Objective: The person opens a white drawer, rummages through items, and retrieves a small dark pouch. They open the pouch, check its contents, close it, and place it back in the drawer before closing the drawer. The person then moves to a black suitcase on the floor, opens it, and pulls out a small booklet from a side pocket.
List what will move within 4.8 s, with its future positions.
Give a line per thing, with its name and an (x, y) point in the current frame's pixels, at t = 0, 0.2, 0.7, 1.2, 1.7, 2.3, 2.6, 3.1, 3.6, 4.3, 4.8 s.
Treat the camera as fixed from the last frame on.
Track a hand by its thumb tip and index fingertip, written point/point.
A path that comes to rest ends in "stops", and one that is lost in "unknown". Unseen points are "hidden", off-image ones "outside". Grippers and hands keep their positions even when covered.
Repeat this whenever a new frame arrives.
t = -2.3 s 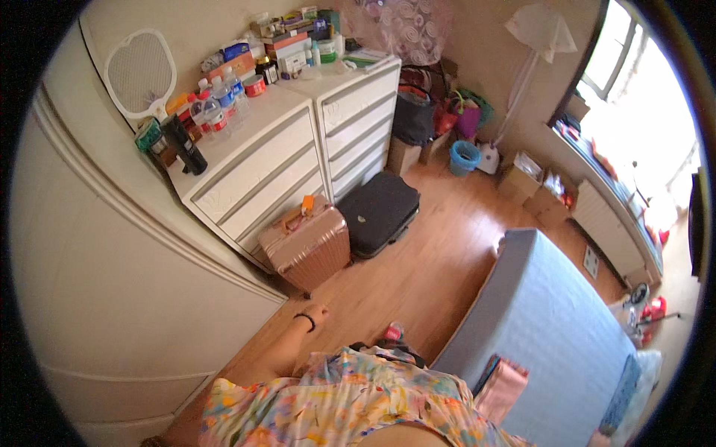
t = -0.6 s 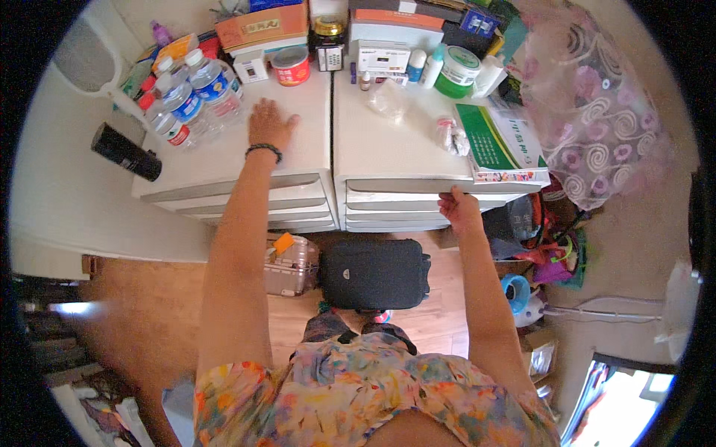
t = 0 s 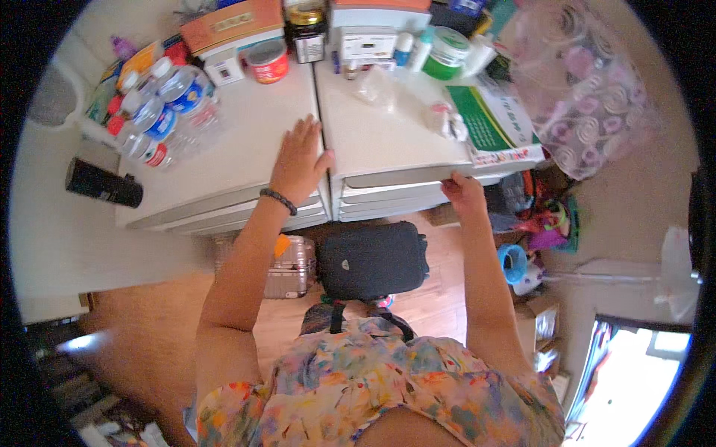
white drawer: (414, 183) (415, 183) (447, 226) (442, 245) stops
beige and gray fabric brace: hidden hidden (441, 205) (441, 205) (434, 228) (431, 232) (432, 232) (434, 230) stops
left hand: (331, 153)/(312, 123) (343, 141)/(319, 113) (334, 133)/(319, 110) (392, 238)/(399, 201) (395, 234)/(392, 228) (393, 237)/(395, 228) (393, 237)/(395, 228) (393, 237)/(396, 227) (393, 236)/(397, 223) (396, 201)/(387, 194) (403, 204)/(398, 190)
right hand: (455, 170)/(451, 170) (450, 171)/(449, 169) (466, 257)/(462, 253) (478, 266)/(478, 264) (453, 232)/(461, 211) (435, 183)/(459, 163) (424, 179)/(456, 152) (457, 214)/(463, 194) (476, 234)/(480, 213) (486, 229)/(492, 212) (453, 242)/(455, 230)

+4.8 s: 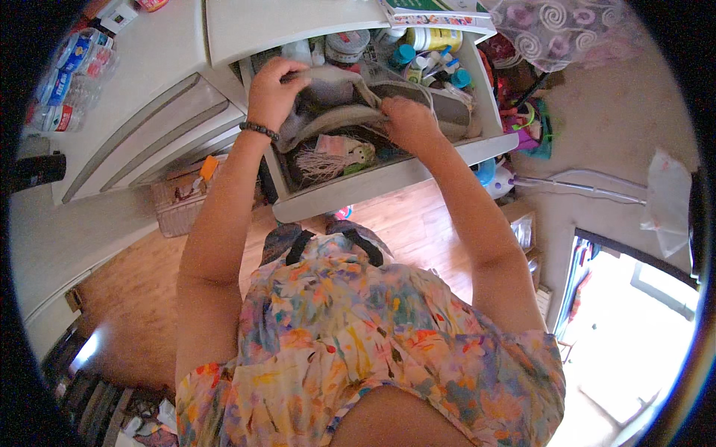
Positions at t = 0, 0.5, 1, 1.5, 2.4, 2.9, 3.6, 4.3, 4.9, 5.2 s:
dark glasses case (pouch): hidden hidden hidden (339, 157) (340, 151) (337, 152) (340, 150) (292, 123) (291, 117) (284, 112)
pink and green tassel ornament: (335, 158) (335, 158) (339, 146) (396, 93) (391, 113) (399, 119) (396, 132) (390, 141) (371, 108) (371, 108)
left hand: (309, 83)/(302, 69) (310, 102)/(320, 79) (330, 137)/(335, 122) (327, 157)/(333, 142) (320, 160)/(326, 137) (319, 156)/(321, 135) (332, 172)/(328, 129) (298, 137)/(287, 110) (289, 117)/(281, 103) (254, 99)/(274, 96)
right hand: (387, 125)/(388, 111) (366, 142)/(362, 123) (353, 153)/(350, 130) (421, 100)/(416, 82) (416, 111)/(414, 105) (421, 114)/(413, 109) (410, 116)/(403, 116) (390, 135)/(384, 124) (303, 110)/(315, 84) (321, 91)/(301, 99)

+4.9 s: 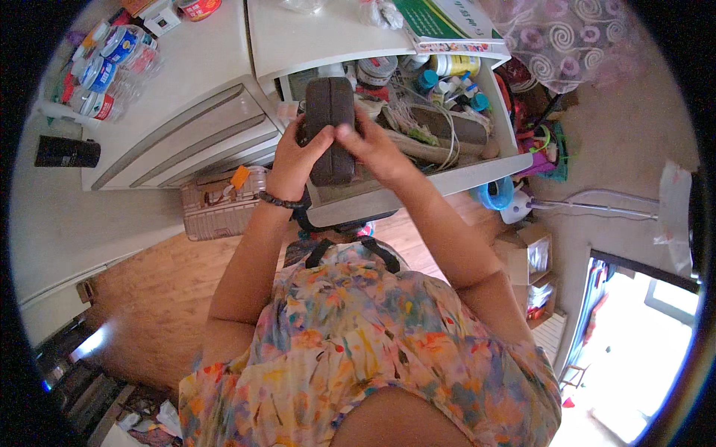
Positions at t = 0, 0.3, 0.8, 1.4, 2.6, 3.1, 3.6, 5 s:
cream lens cloth: hidden (334, 126) (344, 124) (344, 126) (346, 133) (346, 127) (347, 130) (354, 132)
left hand: (329, 130)/(320, 118) (299, 111)/(315, 111) (307, 109)/(317, 111) (305, 107)/(323, 110) (302, 104)/(328, 105) (311, 105)/(330, 107) (316, 108)/(332, 112) (307, 115)/(331, 112)
right hand: (342, 125)/(351, 104) (359, 110)/(338, 116) (370, 109)/(365, 102) (357, 146)/(362, 134) (372, 117)/(382, 92) (349, 164)/(359, 124) (370, 171)/(361, 163) (393, 128)/(388, 114)

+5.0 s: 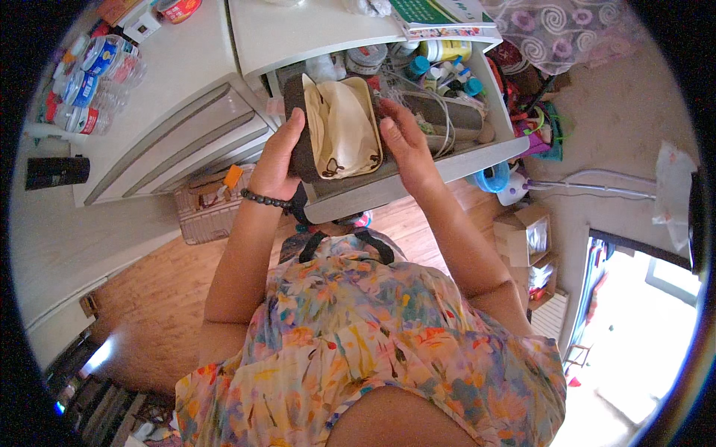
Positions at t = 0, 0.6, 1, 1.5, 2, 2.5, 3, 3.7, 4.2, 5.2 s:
dark glasses case (pouch): (332, 127) (338, 131) (343, 130) (344, 131) (336, 129) (335, 128) (338, 125) (347, 135) (347, 134) (339, 121)
cream lens cloth: (346, 125) (345, 128) (345, 130) (359, 129) (351, 125) (351, 121) (356, 117) (366, 139) (364, 138) (359, 118)
left hand: (296, 111)/(320, 106) (324, 116)/(316, 111) (317, 109)/(337, 110) (303, 114)/(333, 109) (306, 121)/(324, 111) (307, 117)/(319, 103) (314, 113)/(315, 98) (319, 122)/(330, 110) (317, 119)/(332, 110) (296, 100)/(324, 98)
right hand: (386, 118)/(379, 104) (365, 118)/(351, 106) (374, 114)/(351, 110) (380, 119)/(387, 103) (360, 130)/(368, 107) (345, 136)/(364, 125) (352, 134)/(368, 121) (346, 116)/(353, 89) (348, 104)/(356, 78) (365, 161)/(387, 112)

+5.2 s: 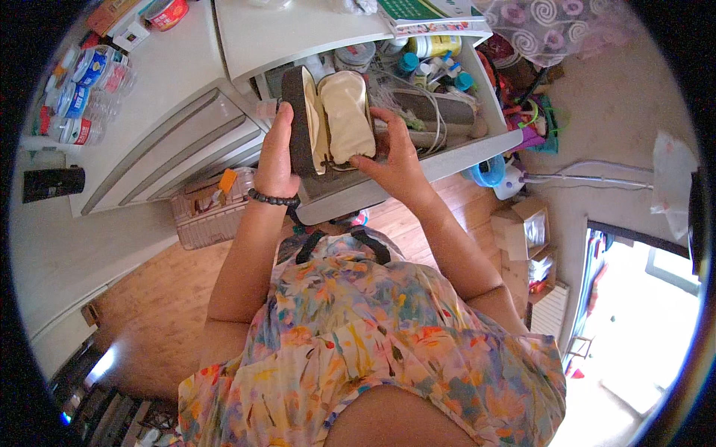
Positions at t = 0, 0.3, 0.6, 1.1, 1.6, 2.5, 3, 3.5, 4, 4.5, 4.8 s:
dark glasses case (pouch): (328, 121) (329, 122) (329, 121) (330, 123) (325, 127) (336, 126) (333, 125) (346, 117) (347, 116) (344, 117) (331, 130)
cream lens cloth: (348, 117) (349, 118) (351, 118) (352, 120) (348, 121) (340, 123) (333, 125) (358, 117) (360, 115) (356, 118) (340, 132)
left hand: (284, 102)/(313, 98) (281, 105)/(310, 98) (284, 105)/(312, 100) (271, 108)/(305, 94) (282, 121)/(310, 102) (312, 110)/(321, 94) (308, 109)/(325, 102) (335, 132)/(330, 84) (333, 153)/(338, 98) (318, 142)/(329, 100) (294, 148)/(309, 108)
right hand: (357, 160)/(377, 110) (353, 164)/(381, 103) (348, 161)/(380, 110) (384, 123)/(385, 102) (324, 126)/(324, 101) (369, 106)/(349, 92) (357, 108)/(347, 96) (383, 106)/(351, 101) (384, 111)/(350, 104) (370, 124)/(345, 112) (395, 114)/(381, 84)

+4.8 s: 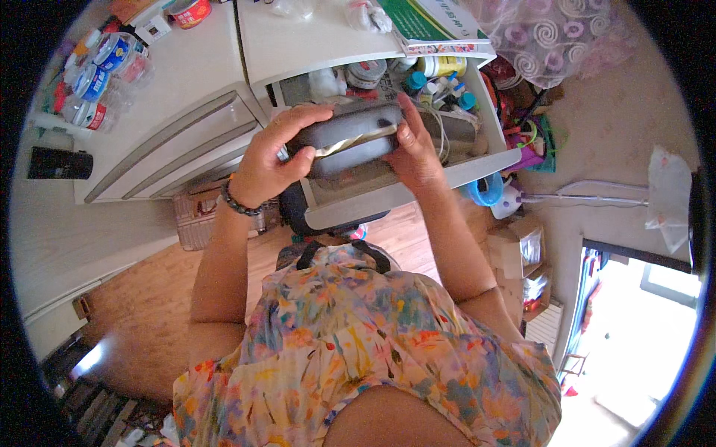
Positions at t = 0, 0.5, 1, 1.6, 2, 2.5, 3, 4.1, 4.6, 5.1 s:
dark glasses case (pouch): (346, 139) (289, 104) (286, 103) (289, 108) (294, 111) (324, 130) (327, 136) (330, 133) stops
cream lens cloth: (354, 141) (287, 111) (284, 108) hidden hidden hidden hidden hidden hidden hidden
left hand: (311, 152)/(328, 116) (277, 105)/(280, 92) (282, 105)/(274, 93) (289, 113)/(286, 93) (283, 109)/(288, 84) (289, 106)/(295, 87) (297, 110)/(302, 93) (296, 105)/(308, 85) (293, 100)/(310, 82) (281, 92)/(291, 79)
right hand: (407, 127)/(393, 99) (328, 130)/(334, 85) (332, 131)/(333, 87) (322, 137)/(318, 71) (291, 151)/(313, 70) (331, 144)/(336, 94) (336, 148)/(340, 101) (339, 152)/(342, 97) (338, 150)/(341, 93) (335, 140)/(341, 89)

